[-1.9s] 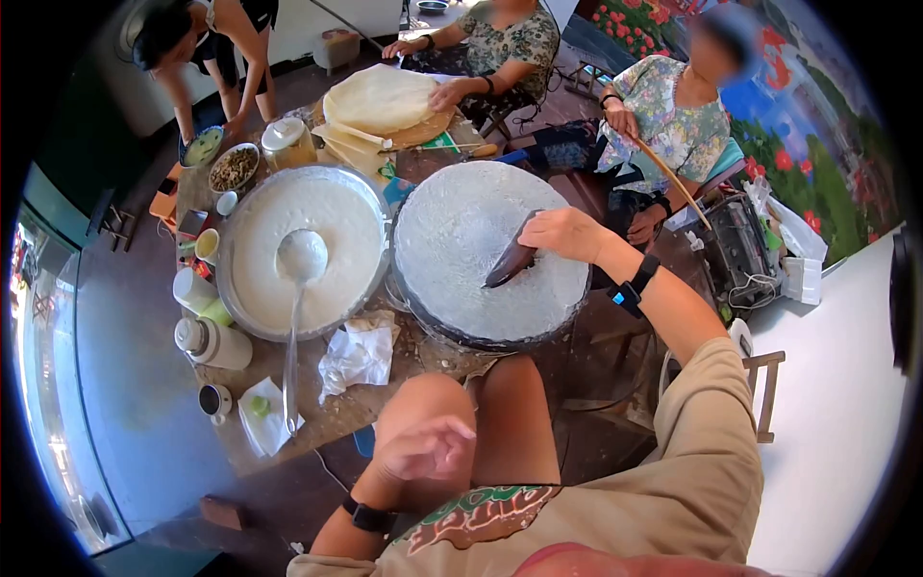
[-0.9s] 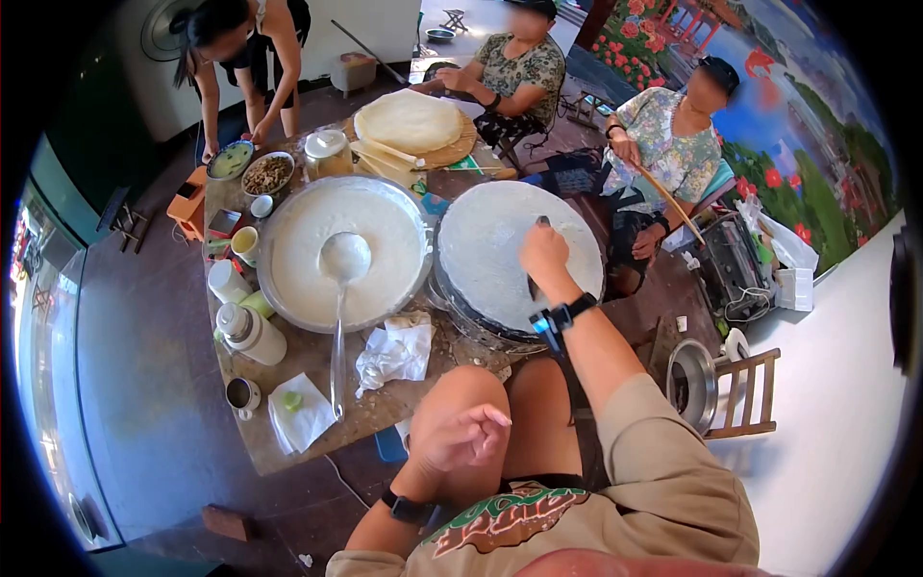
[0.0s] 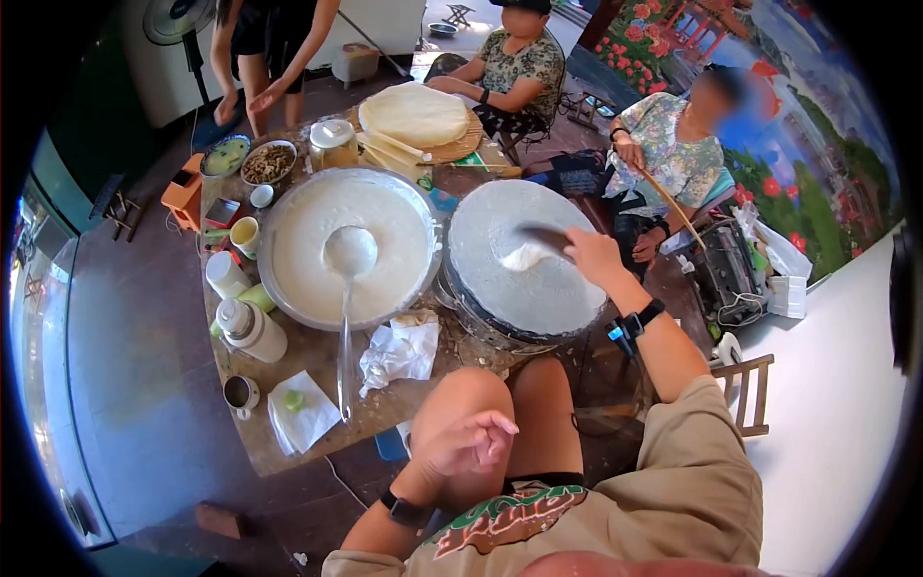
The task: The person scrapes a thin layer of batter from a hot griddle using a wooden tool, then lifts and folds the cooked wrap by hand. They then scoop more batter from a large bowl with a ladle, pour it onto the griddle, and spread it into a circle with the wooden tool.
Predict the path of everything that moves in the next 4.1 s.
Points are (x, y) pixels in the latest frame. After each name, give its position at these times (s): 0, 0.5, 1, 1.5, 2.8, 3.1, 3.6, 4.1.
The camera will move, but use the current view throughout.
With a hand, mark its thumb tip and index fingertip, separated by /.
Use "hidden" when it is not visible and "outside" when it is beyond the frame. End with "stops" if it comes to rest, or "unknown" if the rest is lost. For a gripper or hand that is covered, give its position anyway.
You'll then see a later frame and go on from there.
dark wooden batter spreader: (547, 237) (539, 236) (530, 234) (549, 347) (582, 383) (680, 426) (561, 406) (545, 400)
left hand: (479, 431)/(513, 427) (475, 436)/(509, 434) (468, 438)/(501, 436) (482, 443)/(506, 431) (489, 442)/(503, 428) (526, 470)/(540, 457) (502, 475)/(523, 452) (482, 455)/(504, 436)
right hand: (572, 247)/(572, 241) (429, 213)/(434, 210) (552, 250)/(555, 238) (584, 361)/(587, 348) (608, 389)/(606, 377) (696, 420)/(692, 404) (569, 396)/(560, 403) (551, 388)/(542, 393)

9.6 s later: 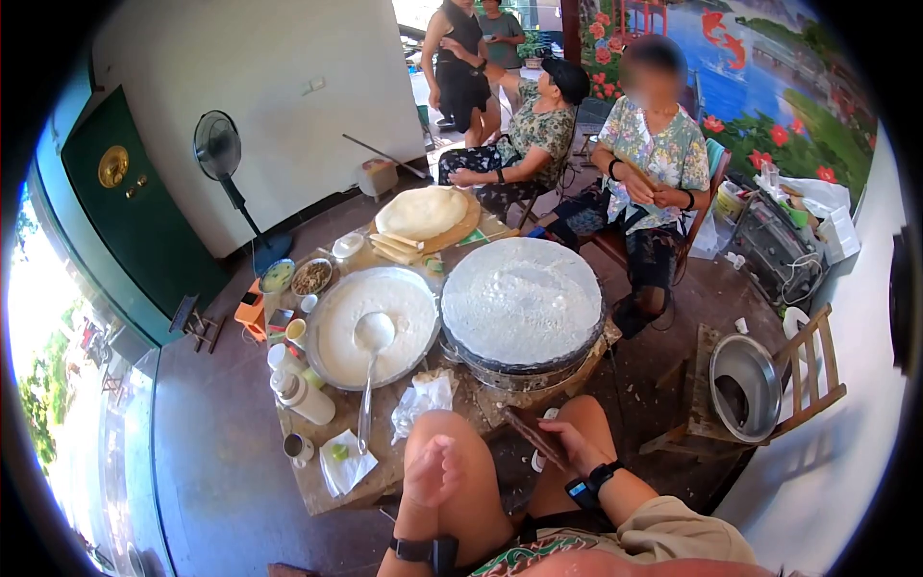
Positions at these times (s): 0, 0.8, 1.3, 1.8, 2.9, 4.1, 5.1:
left hand: (425, 453)/(445, 442) (426, 455)/(444, 444) (434, 460)/(437, 465) (430, 454)/(443, 451) stops

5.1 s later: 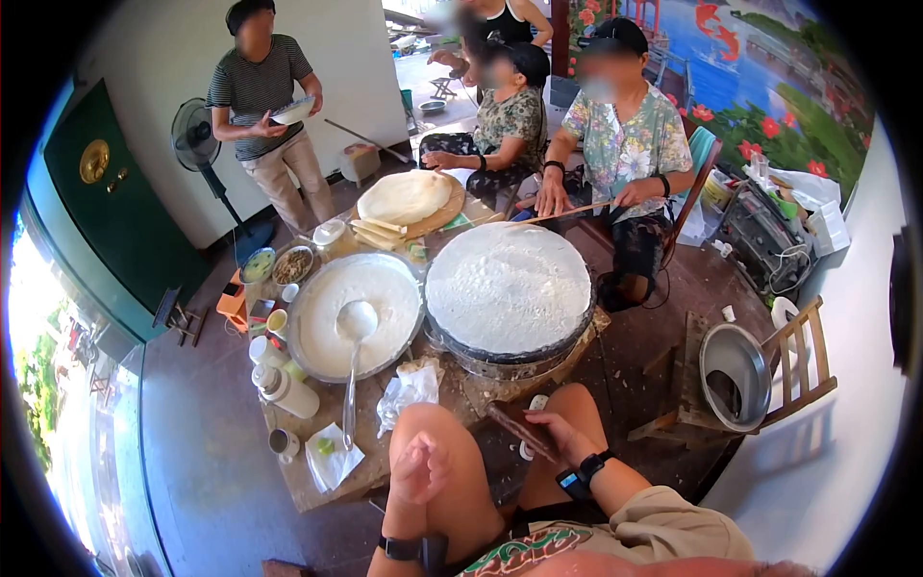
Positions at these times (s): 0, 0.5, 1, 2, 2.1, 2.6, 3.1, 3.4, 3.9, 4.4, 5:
left hand: (413, 452)/(429, 446) (412, 452)/(427, 445) (411, 452)/(425, 445) (410, 452)/(425, 445) (410, 452)/(425, 445) (409, 453)/(424, 446) (409, 453)/(424, 447) (410, 452)/(424, 446) (410, 452)/(424, 445) (409, 450)/(424, 444) (489, 239)/(461, 193)

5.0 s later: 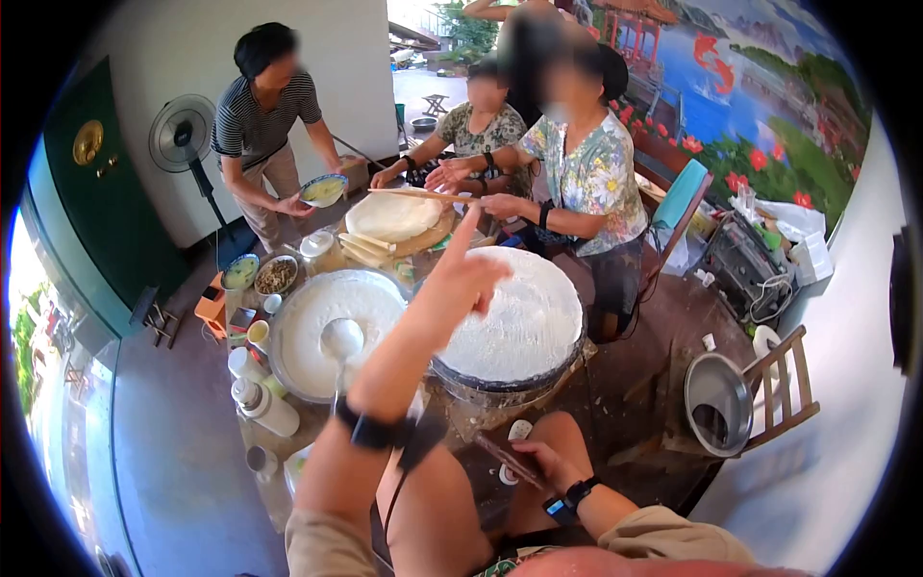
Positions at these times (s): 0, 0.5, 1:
dark wooden batter spreader: (511, 460) (515, 465) (529, 455)
left hand: (503, 270)/(473, 219) (496, 192)/(469, 164) (484, 337)/(492, 333)
right hand: (516, 447)/(505, 450) (518, 447)/(506, 444) (532, 435)/(508, 435)

